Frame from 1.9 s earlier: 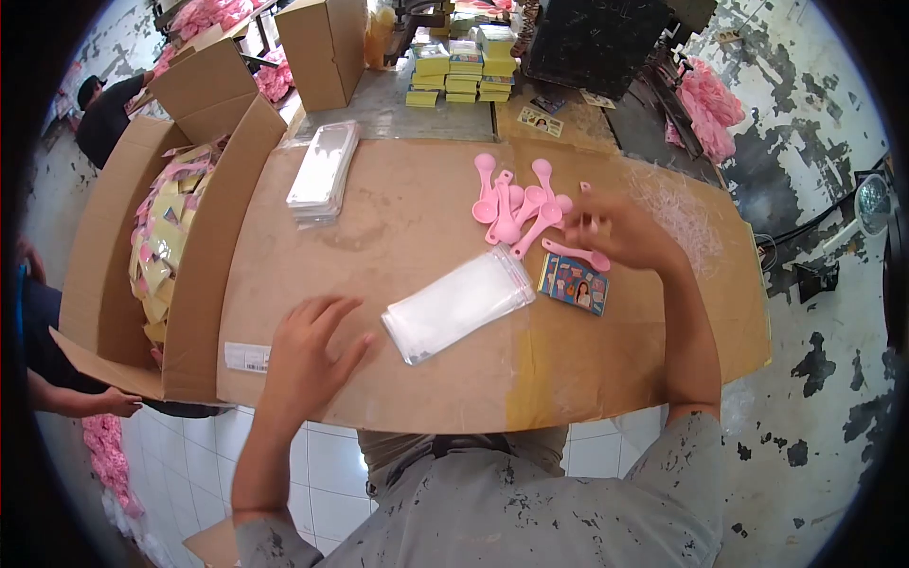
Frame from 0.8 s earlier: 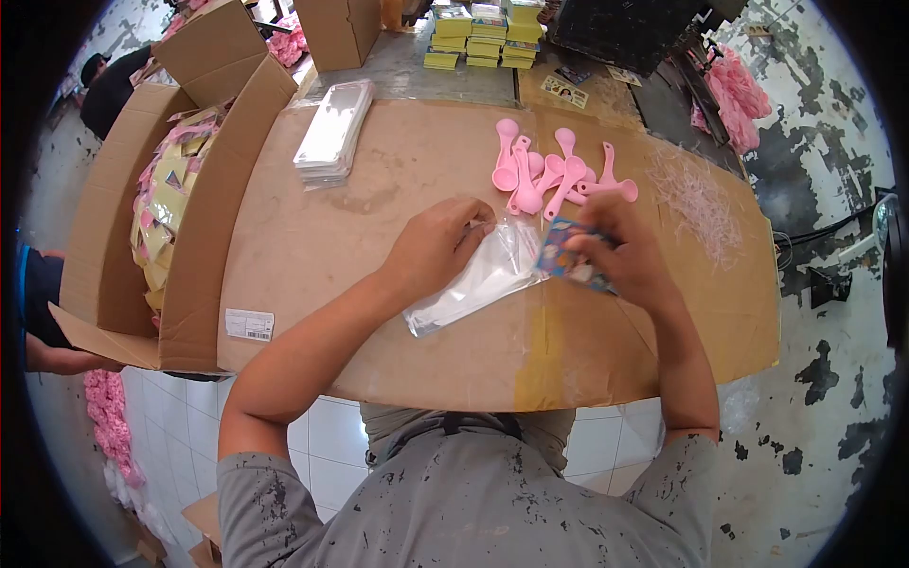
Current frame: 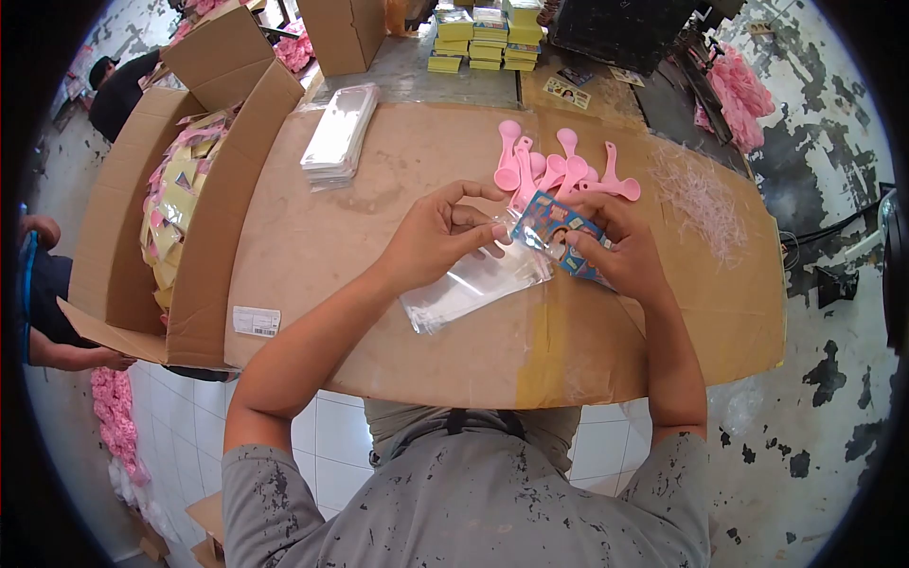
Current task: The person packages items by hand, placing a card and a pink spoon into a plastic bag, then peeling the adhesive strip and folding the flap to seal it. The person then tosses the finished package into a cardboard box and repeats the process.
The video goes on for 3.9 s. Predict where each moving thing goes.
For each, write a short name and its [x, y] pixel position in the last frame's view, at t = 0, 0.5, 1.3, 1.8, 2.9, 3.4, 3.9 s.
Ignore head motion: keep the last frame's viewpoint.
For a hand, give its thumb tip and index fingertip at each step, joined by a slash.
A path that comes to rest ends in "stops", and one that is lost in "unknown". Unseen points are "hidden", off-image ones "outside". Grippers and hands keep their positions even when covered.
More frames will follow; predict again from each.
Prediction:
blue picture card with yellow back: [554, 231] [529, 247] [496, 278] [491, 292] hidden [504, 322] [505, 303]
clear plastic bag: [480, 261] [503, 264] [490, 279] [486, 292] [526, 260] [507, 308] [507, 292]
pink plastic spoon: hidden hidden [582, 209] [543, 224] [520, 295] hidden hidden
left hand: [501, 232]/[502, 201] [514, 260]/[519, 212] [510, 244]/[519, 227] [517, 249]/[527, 235] [523, 296]/[553, 244] [511, 273]/[525, 220] [513, 255]/[530, 219]
right hand: [573, 240]/[561, 208] [546, 236]/[546, 211] [594, 194]/[594, 166] [566, 211]/[578, 166] [562, 241]/[558, 226] [541, 237]/[539, 218] [675, 198]/[668, 196]

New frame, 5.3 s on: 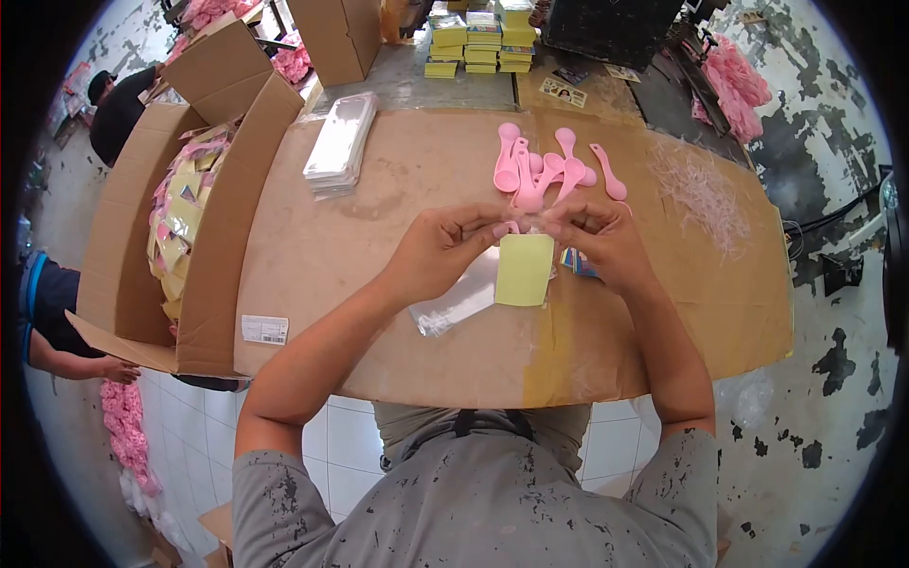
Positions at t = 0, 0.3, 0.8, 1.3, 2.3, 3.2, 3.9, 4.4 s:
blue picture card with yellow back: [524, 270] [522, 272] [518, 253] [210, 112] hidden hidden hidden hidden
clear plastic bag: [524, 264] [522, 269] [518, 253] [212, 104] hidden hidden hidden hidden
blue picture card with yellow back: [578, 263] [578, 263] [578, 263] [578, 263] [532, 270] [524, 259] [486, 266] [487, 281]
clear plastic bag: [454, 298] [454, 298] [454, 298] [454, 298] [466, 270] [486, 275] [481, 273] [487, 286]
pink plastic spoon: [596, 207] [596, 207] [596, 207] [596, 207] [596, 207] [596, 207] [590, 201] [549, 220]
left hand: [505, 233]/[520, 217] [496, 227]/[515, 225] [497, 221]/[510, 202] [222, 143]/[246, 111] [480, 219]/[474, 204] [511, 267]/[515, 219] [502, 244]/[508, 226] [511, 260]/[519, 242]
right hand: [552, 230]/[545, 222] [559, 237]/[548, 227] [545, 247]/[534, 217] [612, 212]/[607, 192] [545, 265]/[538, 248] [545, 243]/[536, 214] [599, 205]/[596, 185] [562, 204]/[575, 161]

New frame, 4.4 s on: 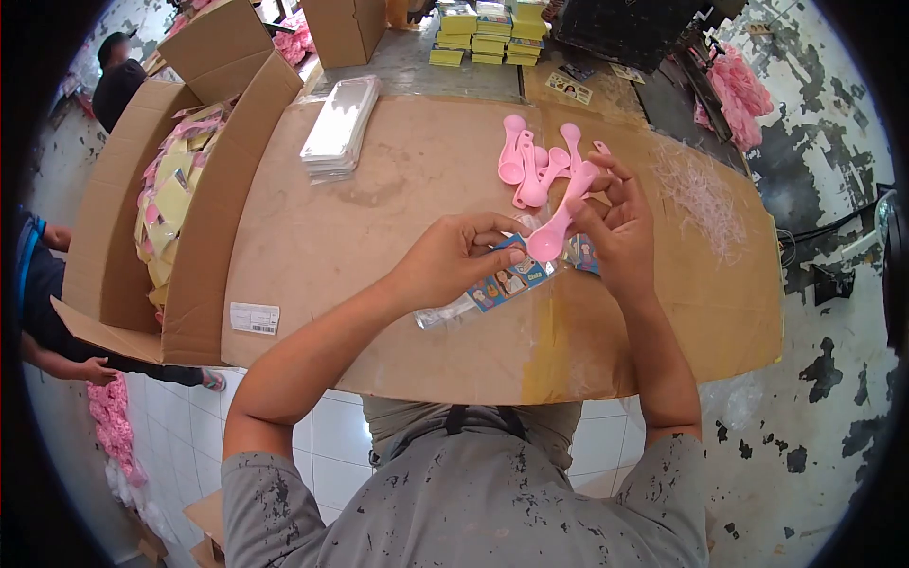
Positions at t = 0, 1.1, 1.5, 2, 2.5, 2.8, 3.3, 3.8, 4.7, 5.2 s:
blue picture card with yellow back: [504, 277] [548, 271] [525, 286] [506, 298] [506, 311] [501, 313] [504, 279] [522, 258] [523, 270] [523, 234]
clear plastic bag: [497, 281] [503, 309] [478, 334] [461, 330] [495, 342] [500, 338] [500, 305] [537, 272] [543, 288] [532, 258]
pink plastic spoon: [561, 216] [543, 248] [506, 326] [488, 337] [471, 345] [464, 345] [493, 329] [515, 302] [518, 317] [336, 190]
left hand: [517, 254]/[525, 237] [523, 263]/[544, 233] [513, 240]/[531, 222] [507, 255]/[511, 196] [513, 263]/[527, 219] [516, 267]/[530, 221] [501, 222]/[505, 186] [504, 219]/[517, 201] [505, 238]/[517, 224] [499, 216]/[509, 186]
right hand: [574, 200]/[588, 158] [563, 233]/[566, 220] [551, 217]/[559, 200] [529, 219]/[528, 196] [544, 239]/[547, 220] [572, 211]/[575, 195] [732, 222]/[738, 197] [547, 240]/[536, 213] [560, 244]/[547, 227] [551, 252]/[542, 221]

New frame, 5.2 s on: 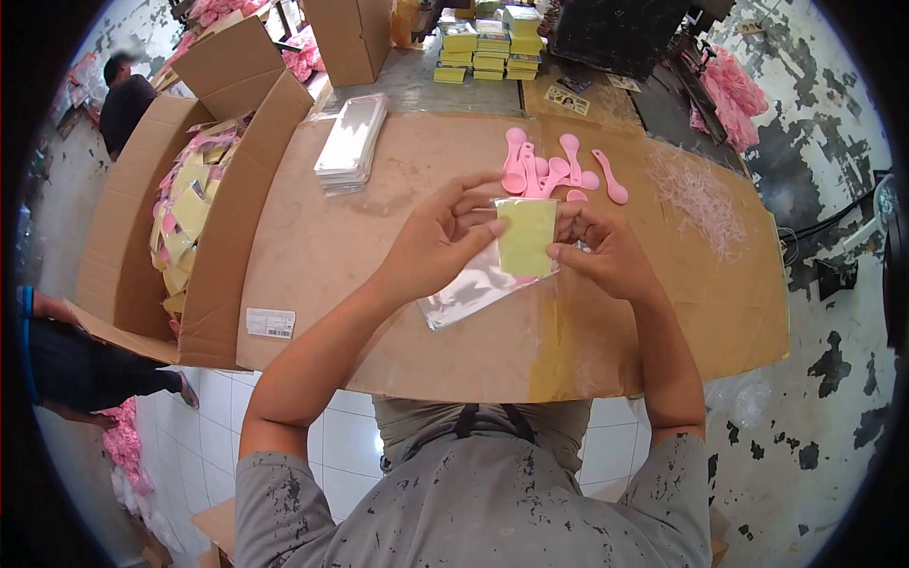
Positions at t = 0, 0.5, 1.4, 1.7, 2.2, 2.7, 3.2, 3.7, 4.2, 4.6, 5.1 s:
blue picture card with yellow back: [525, 237] [176, 123] hidden hidden hidden hidden hidden hidden hidden hidden hidden
clear plastic bag: [525, 239] [177, 117] hidden hidden hidden hidden hidden hidden hidden hidden hidden
pink plastic spoon: [353, 191] [185, 75] hidden hidden hidden hidden hidden hidden hidden hidden hidden
blue picture card with yellow back: [595, 258] [595, 258] [563, 248] [563, 228] [537, 254] [489, 260] [485, 257] [491, 270] [480, 281] [474, 291] [476, 272]
clear plastic bag: [476, 287] [476, 287] [483, 264] [489, 256] [496, 268] [481, 263] [474, 262] [484, 270] [473, 273] [457, 279] [460, 265]
pink plastic spoon: [611, 177] [611, 177] [611, 177] [611, 177] [611, 177] [603, 163] [564, 194] [537, 190] [498, 240] [468, 289] hidden
left hand: [502, 219]/[510, 192] [286, 121]/[293, 99] [489, 225]/[487, 208] [502, 235]/[498, 202] [515, 259]/[520, 221] [506, 240]/[512, 220] [505, 234]/[511, 212] [510, 242]/[519, 226] [505, 229]/[515, 219] [502, 234]/[521, 213] [503, 234]/[516, 194]
right hand: [552, 253]/[543, 224] [614, 223]/[613, 203] [573, 247]/[568, 230] [572, 228]/[568, 205] [546, 246]/[538, 210] [592, 180]/[590, 174] [574, 169]/[573, 140] [552, 179]/[554, 137] [544, 202]/[536, 174] [528, 237]/[519, 220] [531, 191]/[534, 177]

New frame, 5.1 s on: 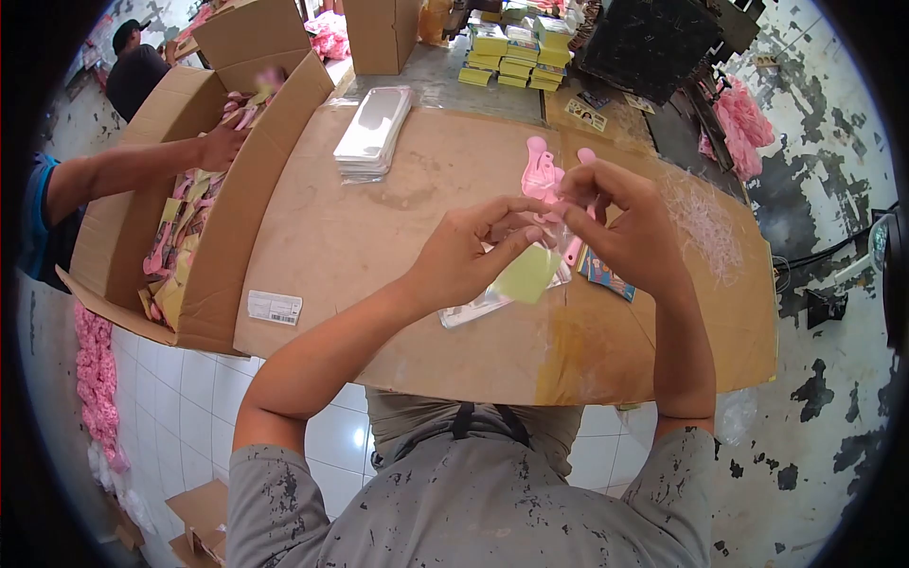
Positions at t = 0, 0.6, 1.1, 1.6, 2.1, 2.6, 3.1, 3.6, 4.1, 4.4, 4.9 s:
blue picture card with yellow back: [527, 273] [505, 289] [514, 255] [530, 257] [536, 262] [535, 263] [537, 237] [201, 151] hidden hidden hidden
clear plastic bag: [527, 264] [508, 281] [514, 252] [530, 253] [536, 259] [535, 262] [537, 234] [202, 154] hidden hidden hidden
blue picture card with yellow back: [606, 274] [606, 274] [606, 274] [606, 274] [606, 274] [606, 274] [606, 274] [611, 267] [616, 248] [551, 272] [585, 210]
clear plastic bag: hidden hidden [498, 281] [498, 281] [498, 281] [498, 281] [498, 281] [498, 281] [523, 273] [512, 269] [516, 243]
left hand: [534, 239]/[548, 202] [527, 248]/[530, 201] [516, 209]/[523, 194] [521, 215]/[531, 211] [518, 223]/[530, 216] [519, 226]/[529, 218] [517, 219]/[525, 208] [346, 124]/[363, 109] [515, 248]/[510, 230] [508, 232]/[505, 229] [513, 214]/[511, 204]
right hand: [567, 201]/[571, 188] [549, 196]/[549, 184] [712, 215]/[717, 191] [554, 235]/[546, 213] [569, 228]/[559, 221] [564, 237]/[557, 220] [563, 237]/[553, 217] [623, 265]/[624, 242] [618, 264]/[619, 245] [555, 272]/[549, 256] [588, 222]/[588, 191]

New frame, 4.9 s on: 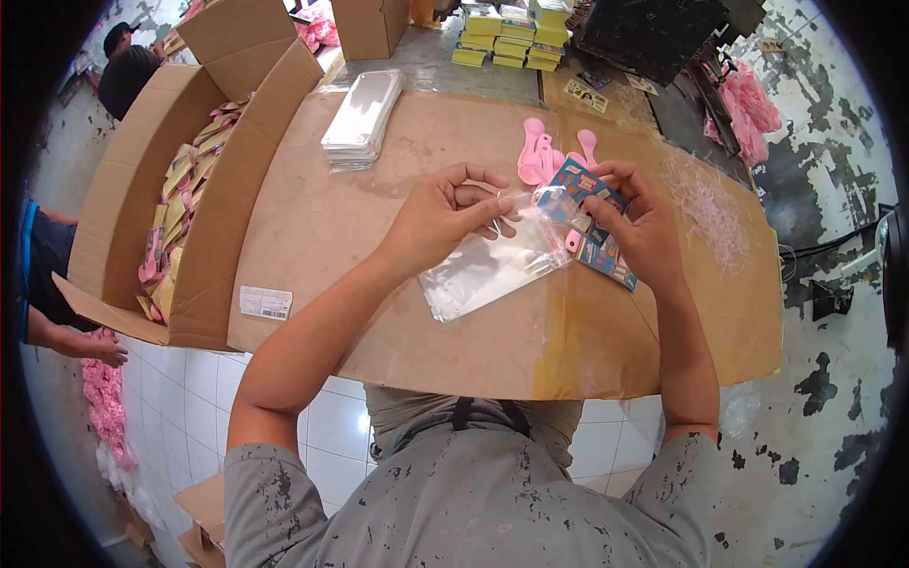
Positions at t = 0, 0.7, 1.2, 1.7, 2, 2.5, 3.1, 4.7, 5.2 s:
blue picture card with yellow back: [582, 196] [537, 214] [524, 216] [538, 231] [520, 245] [508, 266] [500, 280] [520, 256] [527, 253]
clear plastic bag: [497, 239] [513, 235] [526, 230] [535, 238] [522, 246] [505, 264] [485, 287] [516, 265] [551, 253]
pink plastic spoon: hidden hidden [579, 219] [594, 174] [575, 185] [566, 190] [499, 293] hidden hidden
left hand: [506, 200]/[504, 190] [514, 220]/[520, 194] [511, 205]/[517, 192] [520, 218]/[530, 207] [522, 221]/[531, 211] [525, 218]/[533, 205] [527, 228]/[543, 208] [512, 209]/[520, 181] [513, 205]/[521, 182]
right hand: [587, 208]/[587, 175] [563, 212]/[559, 189] [593, 216]/[580, 205] [611, 163]/[615, 132] [588, 176]/[604, 134] [578, 187]/[600, 139] [556, 232]/[551, 224] [736, 210]/[737, 183] [553, 230]/[547, 202]

